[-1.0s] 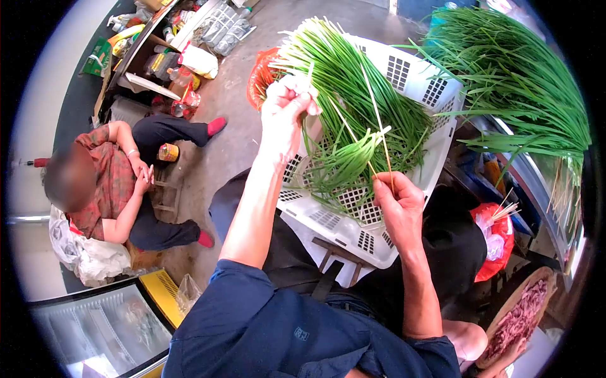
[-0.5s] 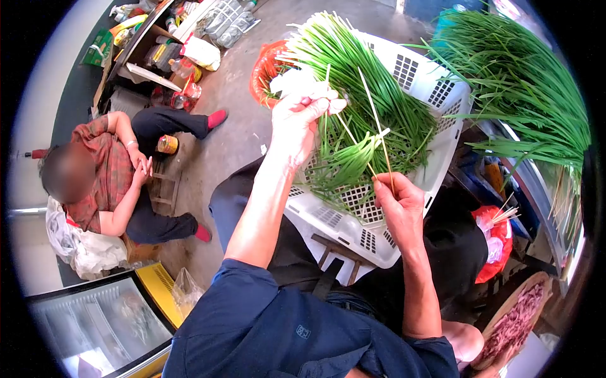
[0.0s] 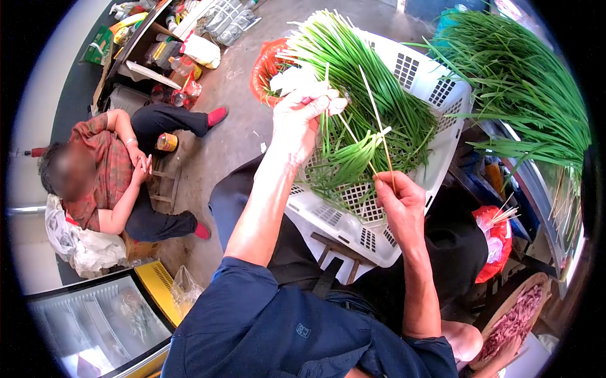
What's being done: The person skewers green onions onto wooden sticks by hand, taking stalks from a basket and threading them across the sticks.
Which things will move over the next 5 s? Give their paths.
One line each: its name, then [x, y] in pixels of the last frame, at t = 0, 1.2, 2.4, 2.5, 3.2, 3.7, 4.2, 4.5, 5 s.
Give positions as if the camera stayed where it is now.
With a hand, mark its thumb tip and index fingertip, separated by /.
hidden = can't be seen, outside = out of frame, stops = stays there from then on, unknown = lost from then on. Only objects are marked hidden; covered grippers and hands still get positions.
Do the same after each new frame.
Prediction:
wooden skewers with threaded green onions: [366, 149] [367, 149] [379, 143] [383, 141] [395, 140] [392, 140] [405, 142] [399, 144] [381, 145]
single green onion stalk: [326, 113] [325, 116] [362, 137] hidden hidden hidden hidden hidden hidden
bundle of green onions: [362, 78] [362, 78] [362, 78] [362, 78] [360, 86] [353, 101] [345, 102] stops
left hand: [326, 100]/[326, 89] [324, 97]/[319, 91] [363, 124]/[367, 109] [348, 90]/[354, 82] [381, 78]/[370, 64] [362, 117]/[343, 108] [392, 136]/[389, 133] [337, 138]/[336, 141] [284, 110]/[289, 121]
right hand: [378, 182]/[375, 180] [377, 182]/[375, 181] [388, 177]/[384, 176] [390, 175]/[385, 174] [401, 177]/[399, 175] [400, 181]/[398, 179] [409, 181]/[406, 178] [406, 182]/[403, 179] [393, 179]/[389, 180]

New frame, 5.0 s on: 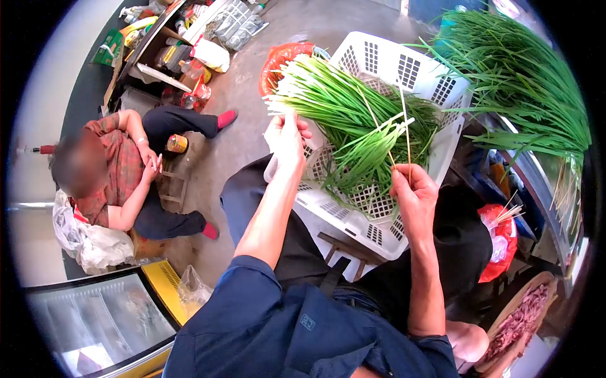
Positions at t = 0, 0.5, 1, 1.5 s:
wooden skewers with threaded green onions: [383, 140] [364, 146] [349, 161] [339, 166]
single green onion stalk: hidden [283, 123] [293, 151] [297, 151]
left hand: [292, 109]/[297, 119] [263, 119]/[270, 117] [289, 127]/[293, 120] [290, 132]/[295, 122]
right hand: [395, 172]/[391, 173] [381, 177]/[378, 177] [364, 191]/[362, 188] [353, 196]/[351, 194]

